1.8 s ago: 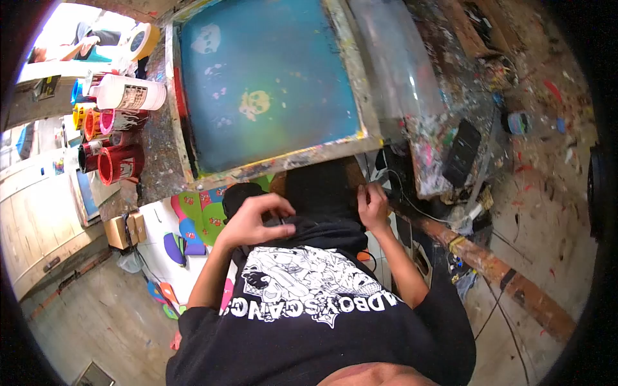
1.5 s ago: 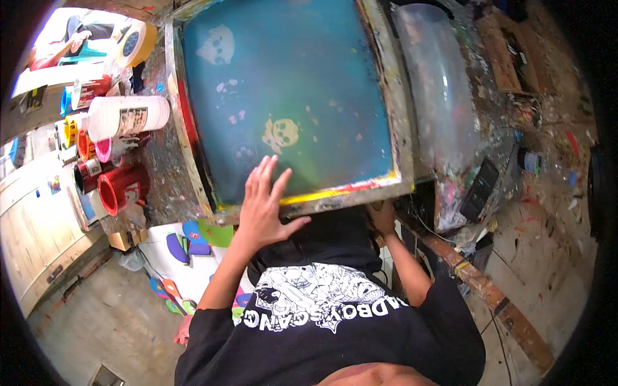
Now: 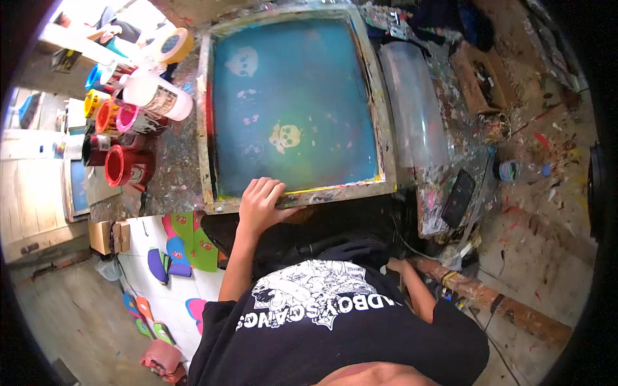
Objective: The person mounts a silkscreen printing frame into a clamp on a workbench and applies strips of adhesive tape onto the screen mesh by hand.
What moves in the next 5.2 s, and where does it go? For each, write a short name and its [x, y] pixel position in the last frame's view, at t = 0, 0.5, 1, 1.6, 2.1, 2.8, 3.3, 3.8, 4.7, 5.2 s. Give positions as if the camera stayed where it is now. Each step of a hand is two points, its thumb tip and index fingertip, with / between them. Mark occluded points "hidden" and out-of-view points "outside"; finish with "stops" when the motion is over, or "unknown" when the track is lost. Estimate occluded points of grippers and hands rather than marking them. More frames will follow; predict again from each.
metal screw clamp: hidden hidden hidden [411, 20] [392, 11] outside [284, 10] stops
left hand: [297, 204]/[284, 188] [299, 207]/[283, 198] [299, 206]/[281, 197] [284, 163]/[268, 147] [290, 17]/outside [293, 17]/[279, 8] [288, 21]/outside [277, 19]/[282, 3] stops
right hand: [385, 265]/[383, 259] [382, 231]/[384, 219] [361, 206]/[371, 177] [401, 133]/[407, 113] [388, 17]/[399, 18] outside [282, 2]/[290, 5] [287, 4]/[295, 6] outside/[296, 0] [273, 1]/[295, 0]

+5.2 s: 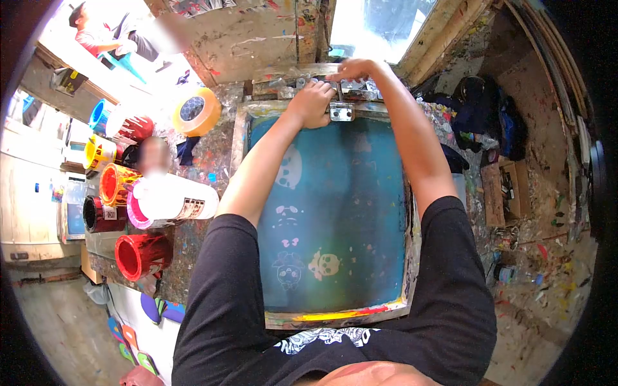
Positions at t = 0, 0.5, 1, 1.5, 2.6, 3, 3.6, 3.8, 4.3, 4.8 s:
right hand: [323, 82]/[347, 84] [328, 85]/[340, 84] [329, 79]/[333, 77] [324, 78]/[341, 82] unknown

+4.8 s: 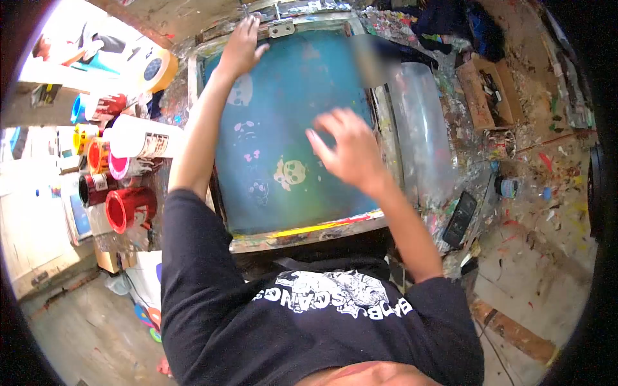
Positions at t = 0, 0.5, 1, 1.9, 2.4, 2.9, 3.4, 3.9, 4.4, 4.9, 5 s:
roll of clear yellowish tape: [157, 70] [157, 70] [157, 70] [157, 70] [157, 70] [157, 70] [157, 70] [148, 59] [273, 152] [283, 245] [283, 246]
left hand: [267, 45]/[260, 21] [279, 251]/[258, 228] [274, 250]/[257, 234] [274, 252]/[260, 239] [275, 253]/[261, 240] [277, 252]/[260, 241] [179, 83]/[166, 81] [165, 56]/[154, 55] [280, 183]/[265, 158] [294, 268]/[284, 246] [294, 268]/[283, 247]
right hand: [311, 135]/[321, 125] [346, 240]/[356, 221] [347, 240]/[356, 223] [346, 241]/[356, 223] [347, 240]/[356, 223] [346, 239]/[352, 223] [345, 238]/[354, 222] [346, 239]/[355, 222] [317, 218]/[336, 175] [278, 270]/[271, 231] [277, 272]/[271, 237]

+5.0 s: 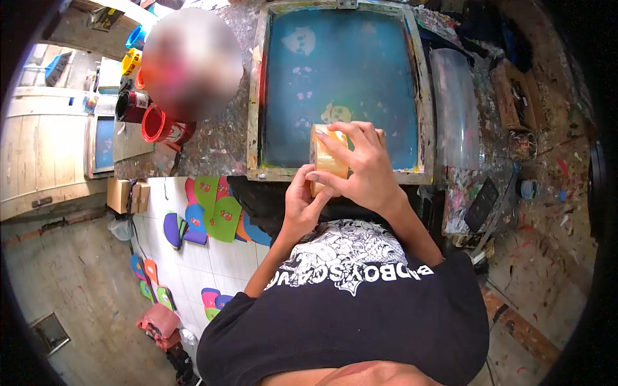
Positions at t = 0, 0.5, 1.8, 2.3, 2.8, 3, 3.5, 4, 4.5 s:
roll of clear yellowish tape: [328, 155] [329, 158] [347, 158] [347, 177] [319, 172] [306, 170] [281, 157] [203, 137] [185, 190]
strip of clear tape: hidden hidden hidden hidden hidden hidden hidden [396, 197] [444, 281]
left hand: [330, 188]/[324, 165] [334, 194]/[325, 174] [350, 206]/[346, 174] [356, 219]/[357, 191] [332, 202]/[318, 188] [320, 185]/[304, 184] [291, 168]/[279, 165] [261, 172]/[237, 131] [244, 310]/[168, 227]
right hand: [318, 177]/[323, 136] [317, 174]/[325, 143] [352, 173]/[358, 162] [372, 188]/[372, 182] [368, 171]/[368, 161] [350, 148]/[346, 142] [304, 134]/[304, 134] [510, 134]/[510, 136] [551, 194]/[549, 198]

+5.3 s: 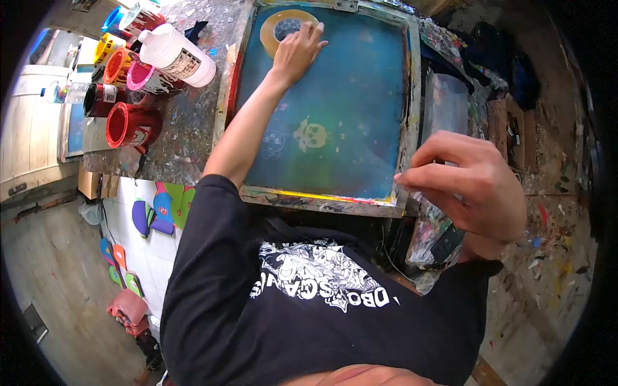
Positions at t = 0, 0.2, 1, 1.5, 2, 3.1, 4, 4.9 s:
roll of clear yellowish tape: [290, 34] [297, 45] [297, 45] [297, 45] [297, 45] [297, 45] [226, 195] [134, 208]
strip of clear tape: [404, 198] [355, 161] [317, 130] [319, 134] [319, 134] [323, 126] stops
strip of clear tape: hidden hidden hidden hidden hidden hidden [283, 123] [320, 343]
left hand: [327, 43]/[324, 27] [339, 96]/[353, 71] [317, 175]/[309, 171] [315, 179]/[307, 172] [317, 181]/[301, 168] [338, 211]/[322, 200] [230, 194]/[224, 192] [182, 329]/[164, 303]
right hand: [418, 186]/[409, 175] [395, 141]/[372, 133] [334, 83]/[332, 79] [335, 88]/[334, 83] [335, 90]/[334, 83] [335, 86]/[331, 60] [323, 78]/[321, 83] [446, 187]/[447, 182]

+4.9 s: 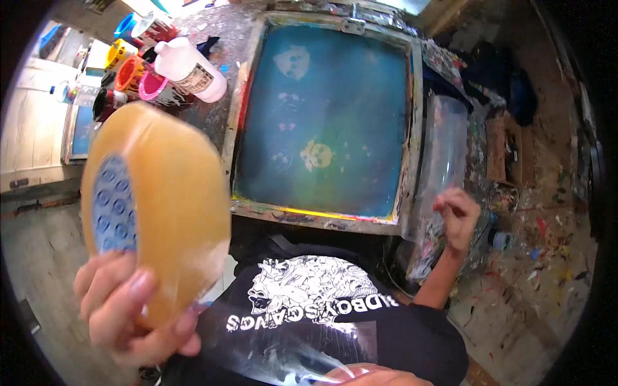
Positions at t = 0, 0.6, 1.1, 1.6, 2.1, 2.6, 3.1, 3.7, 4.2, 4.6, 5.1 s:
roll of clear yellowish tape: [156, 214] [290, 52] [293, 55] [293, 55] [293, 55] [293, 55] [293, 55] [293, 55] [263, 152] [199, 200] [157, 265]
strip of clear tape: [323, 352] [376, 187] [325, 140] [319, 152] [315, 157] [308, 158] [306, 163] [306, 157] stops
left hand: [200, 331]/[186, 305] [332, 61]/[322, 41] [318, 177]/[315, 172] [312, 191]/[306, 192] [315, 197]/[299, 187] [298, 201]/[282, 188] [328, 220]/[320, 206] [315, 98]/[305, 82] [263, 162]/[252, 145] [226, 212]/[204, 182] [218, 368]/[244, 377]
right hand: [444, 204]/[445, 199] [392, 172]/[376, 157] [327, 97]/[325, 97] [326, 108]/[325, 106] [327, 117]/[324, 111] [317, 114]/[327, 102] [327, 153]/[308, 132] [335, 43]/[337, 33] [308, 98]/[306, 101] [404, 125]/[402, 126] [503, 295]/[503, 296]

